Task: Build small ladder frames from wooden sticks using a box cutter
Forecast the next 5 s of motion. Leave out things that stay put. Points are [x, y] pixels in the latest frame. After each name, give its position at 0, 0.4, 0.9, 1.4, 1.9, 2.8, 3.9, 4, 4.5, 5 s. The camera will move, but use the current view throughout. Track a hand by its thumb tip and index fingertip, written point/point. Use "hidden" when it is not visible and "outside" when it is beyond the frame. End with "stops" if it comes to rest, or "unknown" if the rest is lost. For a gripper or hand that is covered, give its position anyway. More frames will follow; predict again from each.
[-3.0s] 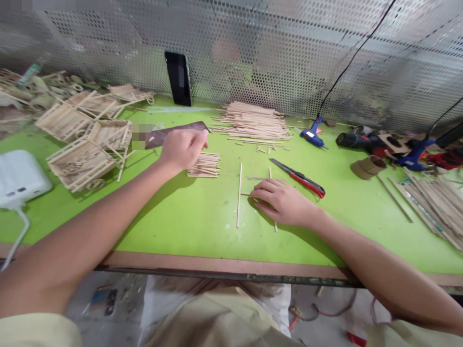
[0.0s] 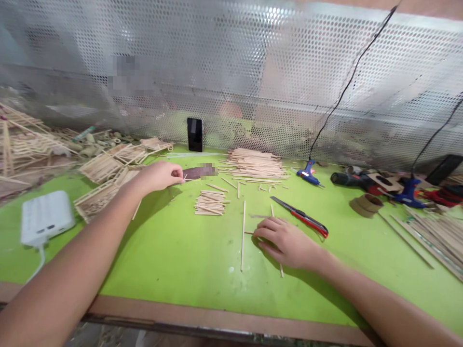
small bunch of short wooden sticks: [226, 185] [226, 185] [228, 182] [221, 187] [215, 177] [218, 173] [268, 187] [268, 187] hidden hidden
left hand: [186, 183]/[179, 184] [196, 179]/[195, 180] [218, 192]/[219, 189] [215, 188]/[219, 187] [207, 171]/[218, 180] [203, 170]/[214, 176] [209, 172]/[216, 179] [208, 172]/[215, 178] [212, 176]/[218, 179] [216, 181]/[221, 182]
right hand: [258, 243]/[252, 241] [260, 241]/[253, 238] [242, 186]/[242, 189] [226, 185]/[225, 187] [220, 180]/[214, 184] unknown

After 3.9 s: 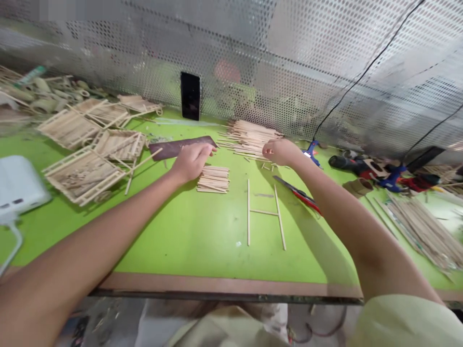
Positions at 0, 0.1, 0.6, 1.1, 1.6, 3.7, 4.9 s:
long wooden stick: hidden hidden hidden hidden hidden [258, 152] [279, 211]
long wooden stick: hidden hidden hidden hidden hidden [260, 150] [288, 206]
left hand: [212, 145]/[217, 154] [211, 145]/[216, 153] [215, 151]/[219, 154] [220, 157]/[222, 158] [221, 158]/[223, 160] [219, 158]/[220, 161] [226, 165]/[224, 166]
right hand: [266, 153]/[262, 154] [261, 155]/[258, 156] [249, 149]/[247, 151] [241, 151]/[242, 151] [238, 150]/[239, 150] [248, 126]/[257, 142] [273, 187]/[285, 207]

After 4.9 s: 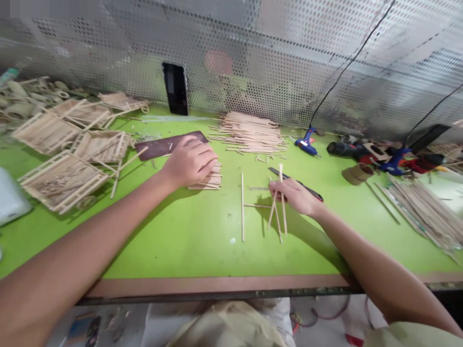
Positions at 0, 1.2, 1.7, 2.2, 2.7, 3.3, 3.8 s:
long wooden stick: [273, 204] [246, 245] [246, 251] [234, 241] stops
long wooden stick: [283, 199] [280, 215] [280, 217] [277, 214] [275, 213] [279, 215] [278, 218]
left hand: [216, 160]/[215, 161] [243, 224]/[252, 215] [243, 228]/[250, 225] [241, 220]/[244, 217] [247, 217]/[247, 190] [243, 221]/[249, 201] [236, 228]/[243, 209]
right hand: [265, 180]/[280, 200] [261, 197]/[283, 209] [259, 201]/[285, 212] [259, 202]/[278, 214] [260, 202]/[276, 214] [261, 200]/[279, 215] [260, 201]/[281, 218]

